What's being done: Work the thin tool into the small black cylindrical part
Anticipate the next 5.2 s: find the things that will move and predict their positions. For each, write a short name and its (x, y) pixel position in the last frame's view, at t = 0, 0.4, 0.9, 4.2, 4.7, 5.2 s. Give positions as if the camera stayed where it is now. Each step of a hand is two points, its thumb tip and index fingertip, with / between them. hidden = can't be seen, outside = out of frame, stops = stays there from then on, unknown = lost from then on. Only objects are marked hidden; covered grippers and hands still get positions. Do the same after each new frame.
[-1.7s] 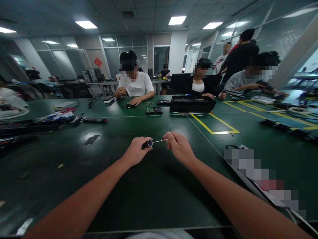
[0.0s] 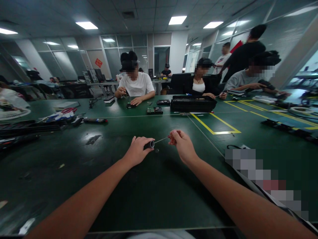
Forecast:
thin metal screwdriver tool: (165, 138) (168, 131) (167, 134) (166, 136) (166, 137) (163, 146)
small black cylindrical part: (150, 145) (149, 143) (158, 151) hidden hidden hidden
left hand: (152, 148)/(155, 141) (152, 148)/(154, 140) (162, 157)/(162, 149) unknown
right hand: (172, 130)/(170, 134) (171, 131)/(170, 128) (172, 131)/(169, 130) (169, 132)/(167, 133) (168, 132)/(166, 133) (163, 137)/(165, 142)

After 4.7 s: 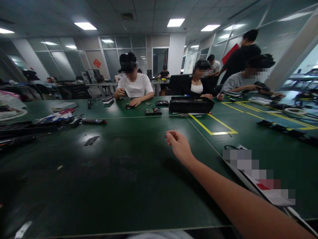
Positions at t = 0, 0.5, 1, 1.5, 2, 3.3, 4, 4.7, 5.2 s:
thin metal screwdriver tool: (164, 137) (162, 147) (166, 149) (162, 140) (162, 138) (160, 143) (161, 143) (161, 142) (163, 140)
small black cylindrical part: hidden hidden (141, 136) (148, 146) stops
small round metal insert: hidden hidden (142, 135) (151, 146) (150, 144) (149, 144) (149, 145) stops
right hand: (167, 133)/(165, 134) (161, 137)/(163, 143) (166, 134)/(166, 141) (167, 134)/(164, 135) (167, 134)/(165, 134) (163, 137)/(161, 143) (164, 137)/(160, 139) (165, 137)/(164, 135) (171, 131)/(168, 134)

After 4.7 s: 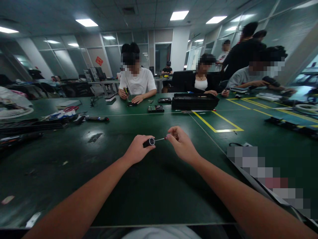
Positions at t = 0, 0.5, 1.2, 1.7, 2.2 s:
small black cylindrical part: (150, 142) (150, 143) (149, 141) (150, 147) (154, 151)
small round metal insert: (152, 141) (153, 143) (158, 152) stops
left hand: (154, 147)/(155, 139) (155, 147)/(156, 139) (154, 145)/(154, 138) (158, 150)/(156, 146) (159, 155)/(159, 152)
right hand: (167, 134)/(167, 132) (174, 128)/(171, 131) (173, 130)/(171, 133) stops

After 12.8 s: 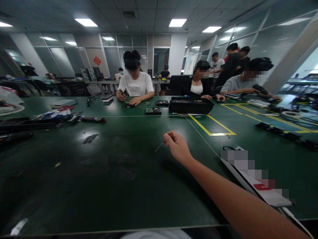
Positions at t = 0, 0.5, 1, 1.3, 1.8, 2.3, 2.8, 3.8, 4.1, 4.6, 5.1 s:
thin metal screwdriver tool: (162, 144) (162, 144) (164, 140) (168, 131) (166, 140) (160, 141) (161, 143) (162, 143) (162, 143) (161, 141) (163, 140)
small black cylindrical part: hidden hidden (62, 128) (96, 135) (145, 146) (148, 146) stops
right hand: (165, 134)/(164, 139) (165, 134)/(164, 139) (166, 133)/(164, 135) (171, 131)/(169, 128) (171, 131)/(169, 136) (166, 135)/(164, 135) (163, 137)/(168, 143) (168, 138)/(161, 138) (165, 137)/(161, 134) (164, 137)/(163, 136) (169, 131)/(167, 135)

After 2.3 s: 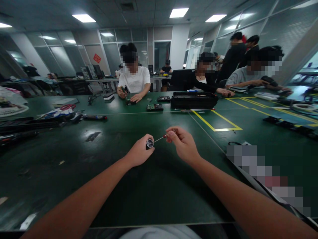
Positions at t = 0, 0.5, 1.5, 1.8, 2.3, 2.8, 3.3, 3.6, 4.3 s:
right hand: (169, 132)/(166, 132) (165, 134)/(170, 140) (170, 134)/(163, 134) (167, 134)/(163, 130) (166, 134)/(166, 132) (172, 127)/(169, 132) (170, 128)/(168, 133) (165, 132)/(169, 140) (167, 134)/(163, 133)

